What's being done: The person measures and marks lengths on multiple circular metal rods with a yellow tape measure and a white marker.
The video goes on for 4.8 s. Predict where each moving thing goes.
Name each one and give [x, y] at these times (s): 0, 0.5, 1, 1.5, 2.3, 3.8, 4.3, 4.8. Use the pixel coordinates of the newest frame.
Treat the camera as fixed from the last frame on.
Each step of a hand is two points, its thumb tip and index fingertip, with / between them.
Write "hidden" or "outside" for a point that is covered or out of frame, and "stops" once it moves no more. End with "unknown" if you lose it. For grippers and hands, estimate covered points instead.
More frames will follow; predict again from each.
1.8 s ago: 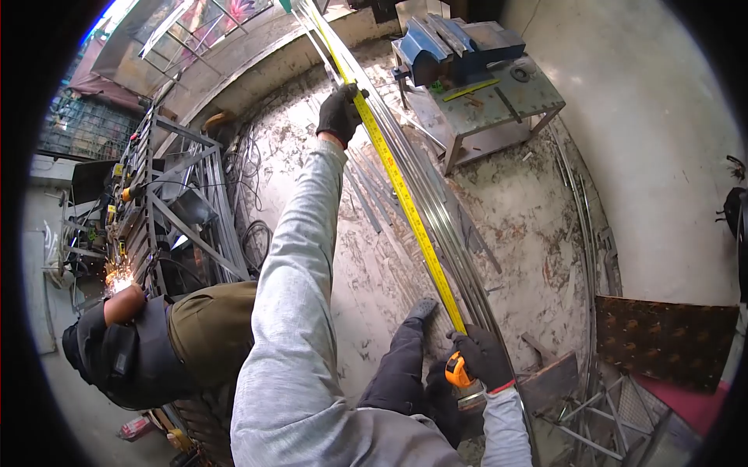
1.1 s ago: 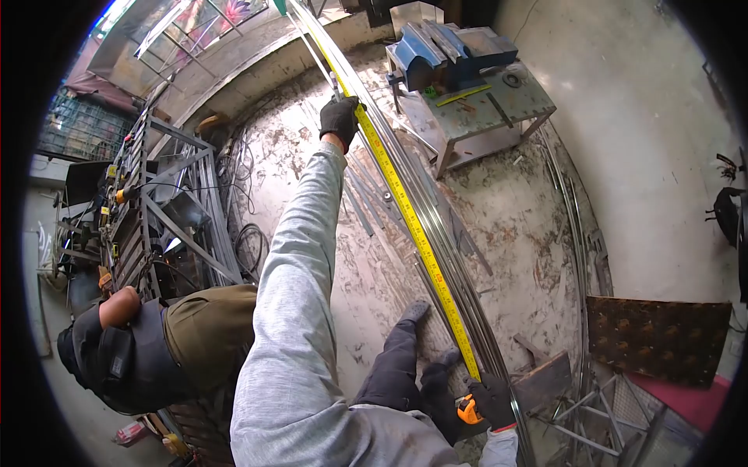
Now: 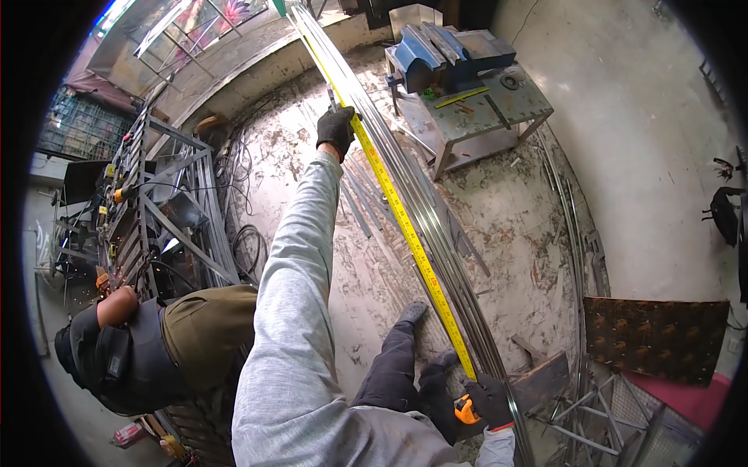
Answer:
orange tape measure with yellow blade: [466, 410] [467, 412] [468, 414] [469, 418] [483, 427] [494, 408] stops
white marker pen: [332, 100] [333, 102] [333, 102] [335, 106] hidden [492, 380] [493, 368] [493, 357]
left hand: [350, 106]/[353, 108] [352, 110]/[355, 112] [352, 110]/[354, 111] [353, 113]/[357, 115] [384, 189]/[392, 187] [489, 386]/[497, 389] [490, 376]/[495, 379] [496, 364]/[499, 361]
right hand: [467, 383]/[469, 391] [468, 385]/[470, 392] [469, 385]/[469, 393] [471, 391]/[470, 397] [488, 407]/[486, 411] [502, 393]/[500, 398] stops

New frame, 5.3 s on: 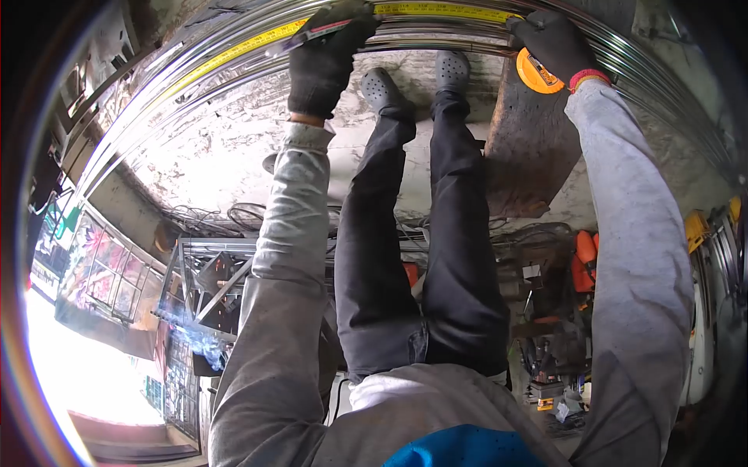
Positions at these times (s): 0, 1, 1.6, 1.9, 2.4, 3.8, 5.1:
orange tape measure with yellow blade: [539, 72] [539, 72] [539, 72] [540, 72] [539, 72] [611, 297] hidden
white marker pen: [310, 36] [343, 26] [346, 26] [347, 25] [341, 28] [185, 259] [80, 282]
left hand: [351, 43]/[375, 23] [386, 33]/[399, 21] [394, 25]/[401, 17] [387, 28]/[394, 22] [396, 25]/[396, 20] [191, 250]/[201, 224] [71, 277]/[71, 272]
right hand: [509, 22]/[523, 37] [516, 23]/[532, 39] [516, 22]/[530, 37] [512, 23]/[527, 38] [511, 22]/[525, 36] [573, 264]/[581, 236] unknown

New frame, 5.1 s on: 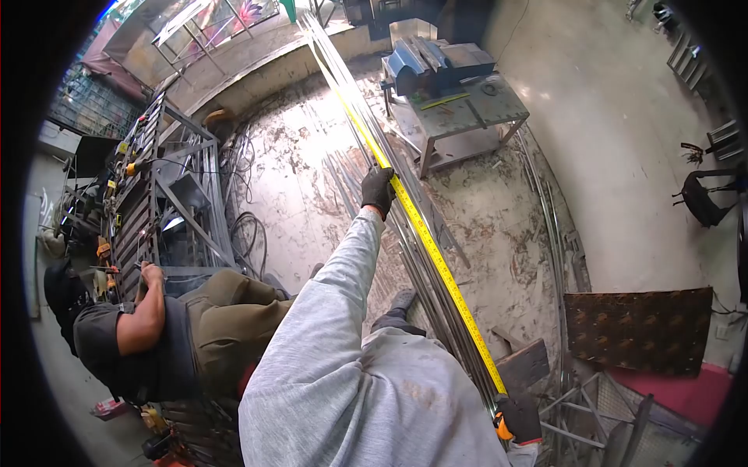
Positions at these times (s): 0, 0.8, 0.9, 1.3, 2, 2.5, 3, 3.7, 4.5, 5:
orange tape measure with yellow blade: [503, 427] [486, 410] [486, 409] [491, 437] [489, 449] [503, 417] [499, 426] [481, 454] [477, 447] [475, 447]
white marker pen: [373, 168] [377, 195] [377, 196] [381, 189] [382, 196] [377, 196] [375, 195] [371, 182] [365, 169] [345, 138]
left hand: [389, 169]/[389, 170] [395, 184]/[403, 182] [396, 186]/[404, 186] [399, 189]/[399, 192] [392, 202]/[391, 201] [382, 190]/[387, 187] [376, 191]/[380, 191] [389, 194]/[388, 188] [378, 175]/[382, 174] [362, 146]/[367, 146]
right hand: [501, 400]/[505, 409] [485, 380]/[487, 390] [483, 381]/[485, 391] [490, 409]/[490, 416] [486, 422]/[486, 431] [500, 413]/[509, 405] [499, 420]/[505, 422] [482, 429]/[480, 436] [477, 420]/[473, 428] [472, 420]/[468, 426]

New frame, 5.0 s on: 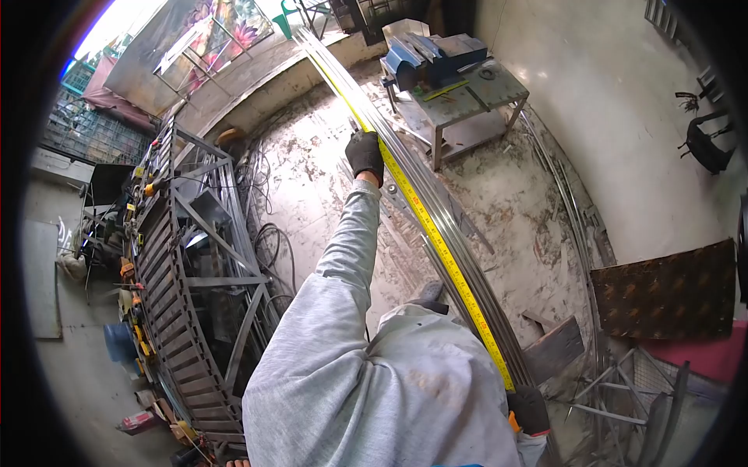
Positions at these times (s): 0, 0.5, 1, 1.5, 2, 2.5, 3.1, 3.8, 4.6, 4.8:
orange tape measure with yellow blade: [514, 420] [509, 353] [483, 295] [483, 296] [476, 285] [478, 277] stops
white marker pen: [354, 127] [347, 93] [339, 73] [344, 66] stops
left hand: [371, 133]/[375, 132] [362, 93]/[364, 95] [357, 73]/[361, 77] stops
right hand: [509, 395]/[506, 403] [506, 330]/[501, 336] [479, 273]/[474, 277] [483, 281]/[479, 284] [476, 270]/[471, 274] [478, 262]/[474, 266] [478, 266]/[473, 270] stops

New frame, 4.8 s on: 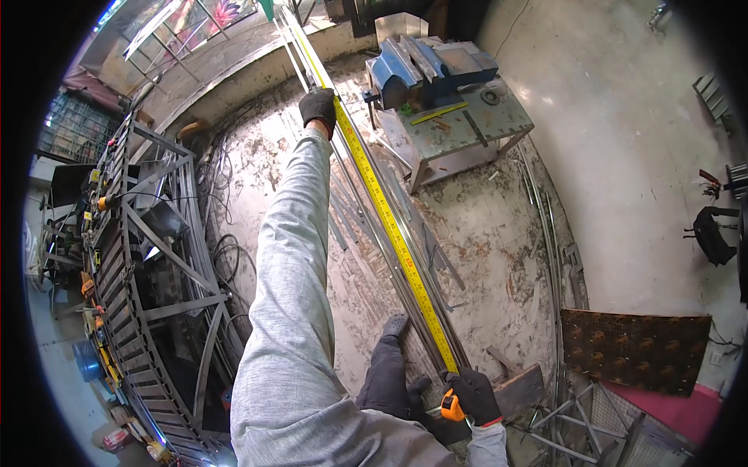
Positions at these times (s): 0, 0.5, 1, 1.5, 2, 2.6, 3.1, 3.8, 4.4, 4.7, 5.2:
orange tape measure with yellow blade: [452, 406] [453, 408] [455, 409] [455, 407] [459, 413] [453, 429] [478, 455] [490, 446] [479, 447] [474, 443] [460, 412]
white marker pen: [311, 83] [310, 87] [310, 87] [311, 86] [325, 110] [370, 193] [367, 192] [389, 200] [405, 282] [405, 332] [395, 385]
left hand: [330, 92]/[331, 96] [330, 95]/[331, 100] [329, 94]/[331, 97] [331, 94]/[335, 99] [341, 115]/[345, 120] [384, 194]/[386, 198] [380, 190]/[383, 195] [390, 217]/[385, 219] [413, 295]/[409, 294] [409, 344]/[400, 344] [403, 392]/[393, 389]
right hand: [453, 379]/[446, 379] [453, 380]/[447, 380] [455, 381]/[450, 384] [455, 379]/[449, 381] [460, 386]/[457, 389] [459, 404]/[460, 407] [471, 434]/[466, 433] [482, 427]/[474, 432] [482, 428]/[483, 431] [479, 424]/[479, 428] [469, 397]/[467, 400]

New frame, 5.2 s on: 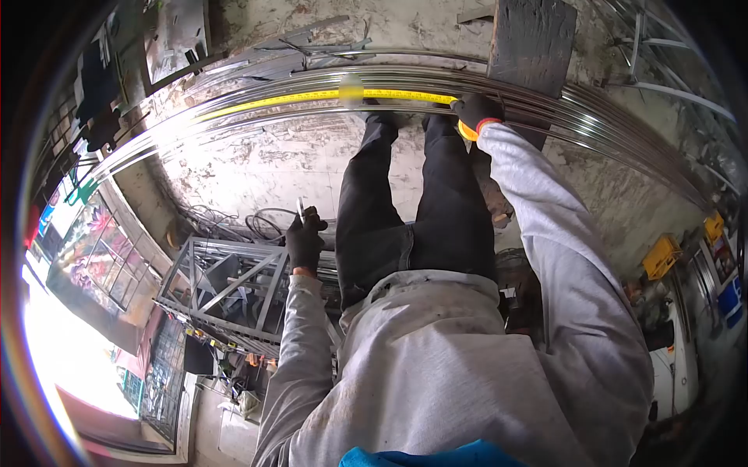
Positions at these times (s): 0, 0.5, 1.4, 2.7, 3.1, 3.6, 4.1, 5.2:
orange tape measure with yellow blade: [467, 130] [461, 119] [462, 119] [478, 120] [465, 119] [465, 116] [463, 118] [473, 300]
white marker pen: [300, 211] [340, 126] [365, 89] [301, 120] [277, 103] [258, 106] [257, 105] [164, 177]
left hand: [314, 209]/[316, 211] [358, 118]/[365, 111] [382, 92]/[390, 88] [312, 114]/[318, 111] [281, 93]/[279, 107] [267, 95]/[268, 110] [266, 96]/[267, 111] [167, 181]/[173, 172]
right hand: [451, 103]/[463, 107] [450, 90]/[462, 95] [450, 93]/[461, 96] [459, 94]/[471, 99] [459, 95]/[472, 98] [459, 95]/[473, 100] [460, 95]/[472, 103] [490, 224]/[492, 226]

